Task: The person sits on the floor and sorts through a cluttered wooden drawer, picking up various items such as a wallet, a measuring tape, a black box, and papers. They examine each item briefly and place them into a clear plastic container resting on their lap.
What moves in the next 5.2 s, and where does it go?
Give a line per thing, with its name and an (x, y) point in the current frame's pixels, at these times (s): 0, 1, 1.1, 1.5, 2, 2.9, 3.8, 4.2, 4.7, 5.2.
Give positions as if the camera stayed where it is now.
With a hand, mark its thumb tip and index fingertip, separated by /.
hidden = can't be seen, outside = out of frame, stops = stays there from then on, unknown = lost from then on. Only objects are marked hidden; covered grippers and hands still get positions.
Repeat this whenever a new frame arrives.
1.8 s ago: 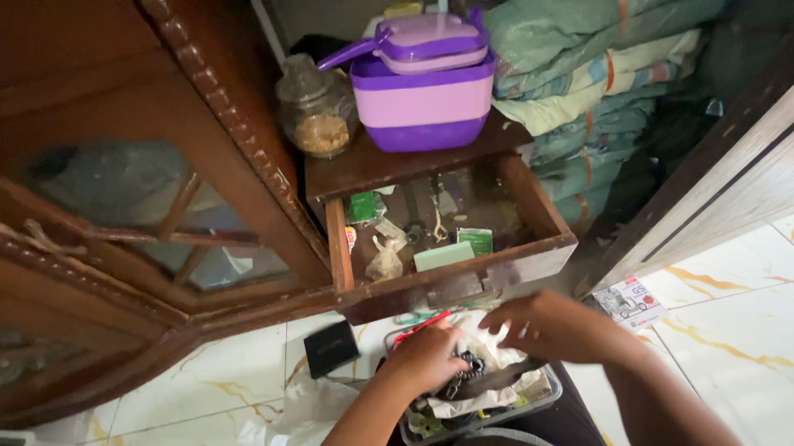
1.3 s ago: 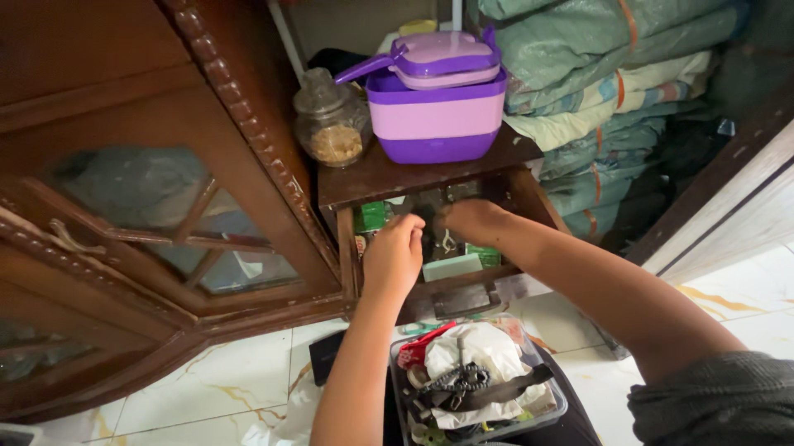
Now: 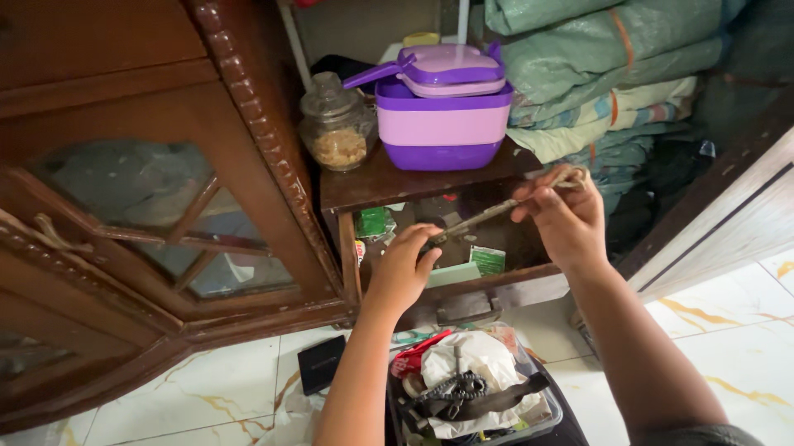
thin tan strap with loop: (494, 212) (450, 359) (448, 356) (445, 365) (452, 393) hidden hidden hidden hidden hidden
small purple card pouch: (457, 212) (457, 212) (457, 212) (457, 212) (457, 212) (457, 212) (457, 212) (460, 217) (455, 237) (459, 370)
clear plastic container: (474, 389) (474, 389) (474, 389) (474, 389) (474, 389) (482, 407) (505, 399) (495, 393) stops
left hand: (437, 250)/(437, 231) (403, 371)/(406, 364) (405, 369)/(407, 365) (411, 373)/(408, 367) (418, 401)/(415, 392) (420, 385)/(424, 378) (461, 356)/(463, 338) (444, 292)/(443, 278) (441, 311)/(444, 294) (419, 355)/(424, 352)
right hand: (542, 190)/(546, 184) (503, 360)/(493, 354) (492, 355)/(483, 349) (492, 373)/(482, 364) (506, 406)/(495, 392) (505, 364)/(488, 355) (505, 268)/(495, 263) (455, 230)/(471, 222) (476, 233)/(468, 223) (480, 374)/(469, 364)

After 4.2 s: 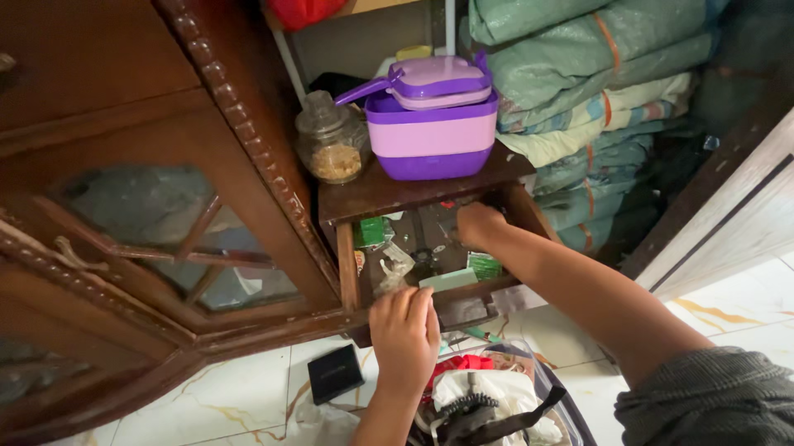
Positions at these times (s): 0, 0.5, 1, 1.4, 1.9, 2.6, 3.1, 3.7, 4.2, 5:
small purple card pouch: (455, 225) (446, 246) (455, 381) (455, 396) (464, 407) stops
small knotted plastic bag: (392, 279) (392, 279) (392, 279) (392, 279) (396, 286) (400, 265) (460, 335) (408, 388) (421, 426) hidden
left hand: (430, 302)/(429, 288) (430, 321)/(431, 303) (414, 366)/(418, 362) (431, 380)/(434, 376) (384, 306)/(383, 292) (383, 311)/(381, 302) (456, 354)/(448, 345) (401, 395)/(398, 387) (411, 439)/(412, 433) (430, 392)/(428, 377)
right hand: (451, 238)/(467, 230) (465, 241)/(457, 232) (476, 383)/(465, 373) (475, 395)/(458, 382) (413, 281)/(384, 276) (415, 262)/(418, 265) (475, 353)/(480, 364) (491, 398)/(473, 378) (460, 284)/(448, 278) (440, 266)/(426, 243)

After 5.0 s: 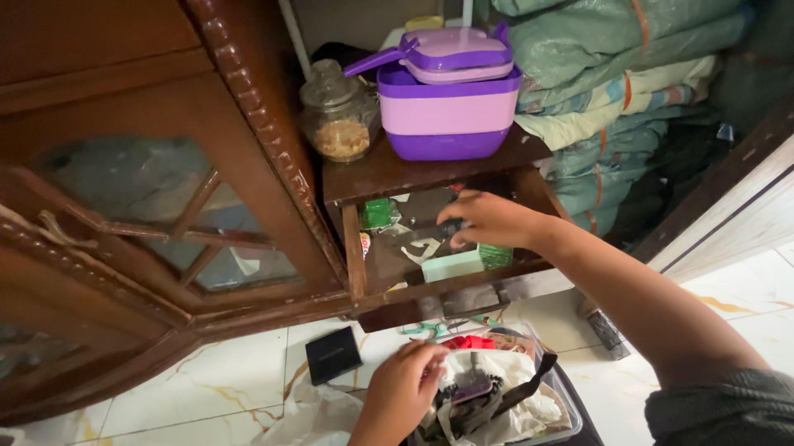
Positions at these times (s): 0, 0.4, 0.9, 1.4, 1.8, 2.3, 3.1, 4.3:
black wristwatch: (452, 228) (481, 239) (479, 237) (436, 236) (421, 228) (441, 223) (446, 239) (496, 328)
left hand: (445, 371)/(443, 357) (455, 252)/(458, 224) (450, 249)/(440, 234) (419, 234)/(420, 230) (397, 227)/(407, 238) (412, 238)/(421, 238) (414, 242)/(421, 246) (458, 334)/(432, 317)
right hand: (456, 246)/(442, 223) (475, 260)/(462, 218) (503, 223)/(492, 216) (512, 225)/(526, 186) (473, 257)/(467, 219) (491, 205)/(490, 219) (461, 239)/(463, 223) (505, 323)/(524, 315)

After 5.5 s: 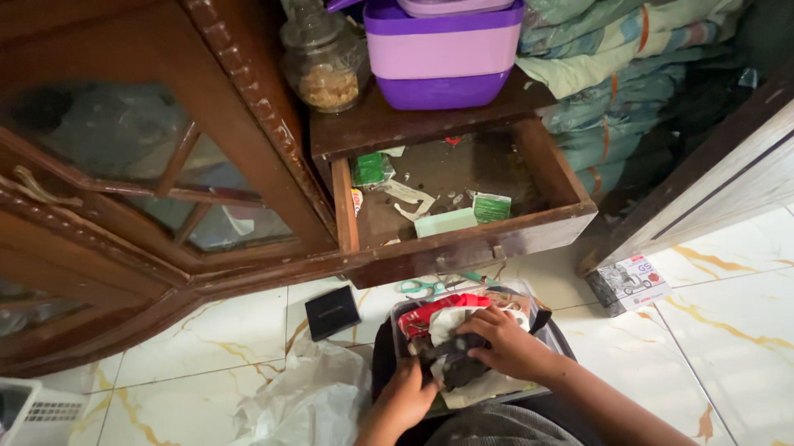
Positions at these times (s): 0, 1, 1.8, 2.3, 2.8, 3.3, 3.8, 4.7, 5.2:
black wristwatch: (449, 351) (473, 347) (473, 347) (473, 347) (473, 347) (473, 347) (473, 347) hidden hidden
folded white printed form: hidden hidden (405, 168) (460, 140) (447, 222) (446, 231) (349, 260) (420, 286) (465, 325)
crumpled cream paper: hidden hidden (394, 186) (447, 185) (511, 173) (516, 187) (534, 245) (482, 350) (497, 379)
left hand: (440, 380)/(422, 356) (439, 265)/(418, 239) (436, 264)/(415, 239) (435, 266)/(412, 229) (422, 246)/(428, 226) (411, 248)/(424, 229) (328, 284)/(332, 256) (406, 296)/(410, 276) (419, 320)/(429, 319)
right hand: (470, 355)/(460, 332) (396, 202)/(383, 169) (423, 197)/(407, 190) (494, 178)/(493, 174) (482, 264)/(473, 244) (507, 219)/(535, 165) (572, 261)/(602, 230) (483, 390)/(496, 368) (501, 324)/(481, 304)

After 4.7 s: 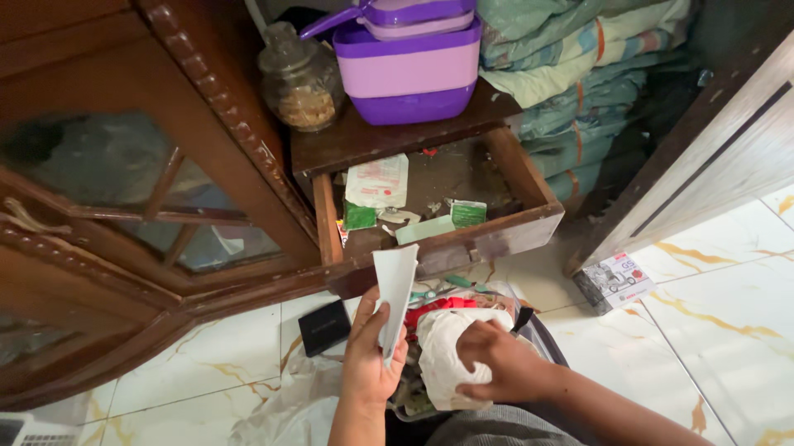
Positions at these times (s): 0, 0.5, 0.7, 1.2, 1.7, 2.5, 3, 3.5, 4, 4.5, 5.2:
folded white printed form: (396, 295) (438, 330) (414, 328) (431, 325) (438, 317) (443, 313) (442, 319) (455, 306) (454, 333) (451, 326) (445, 324)
crumpled cream paper: (457, 353) (455, 376) stops
left hand: (382, 306)/(386, 286) (395, 328)/(403, 326) (387, 326)/(385, 327) (399, 339)/(405, 343) (424, 347)/(428, 346) (397, 340)/(398, 348) (451, 328)/(411, 309) (477, 351)/(458, 319) (379, 302)/(388, 308) (370, 289)/(377, 288) (366, 287)/(371, 289)
right hand: (464, 394)/(475, 373) (472, 327)/(452, 308) (494, 309)/(468, 315) (485, 359)/(453, 294) (454, 353)/(452, 308) (512, 282)/(500, 285) (475, 333)/(459, 324) (498, 304)/(475, 301) (511, 283)/(507, 302) (510, 280)/(504, 298) (505, 280)/(497, 300)

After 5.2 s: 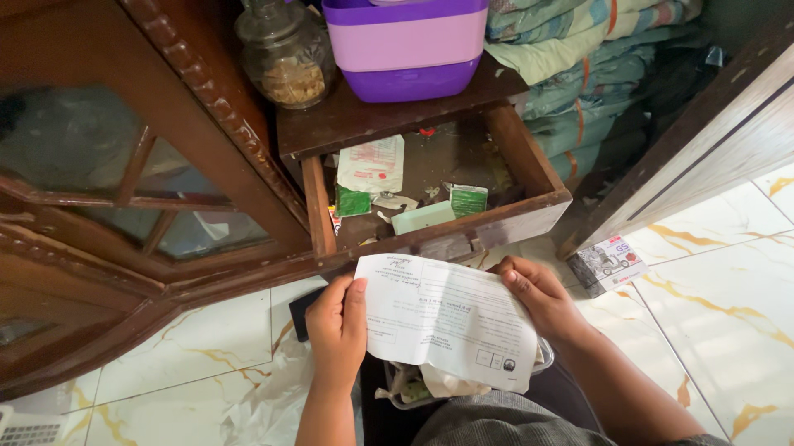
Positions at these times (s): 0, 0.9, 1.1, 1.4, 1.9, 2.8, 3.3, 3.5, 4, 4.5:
folded white printed form: (444, 318) (448, 320) (447, 319) (448, 317) (454, 316) (490, 299) (468, 301) (457, 298) (473, 294) (478, 296)
left hand: (361, 281)/(367, 282) (367, 284)/(369, 280) (368, 283)/(370, 280) (367, 281)/(371, 278) (376, 277)/(379, 279) (507, 350)/(503, 307) (440, 319)/(430, 290) (445, 328)/(434, 302) (442, 326)/(432, 300) (434, 326)/(430, 299)
right hand: (507, 272)/(498, 292) (510, 275)/(503, 293) (510, 274)/(505, 292) (511, 273)/(507, 292) (517, 272)/(519, 289) (508, 305)/(504, 290) (498, 311)/(481, 296) (484, 315)/(461, 300) (476, 317)/(463, 288) (397, 203)/(383, 196)

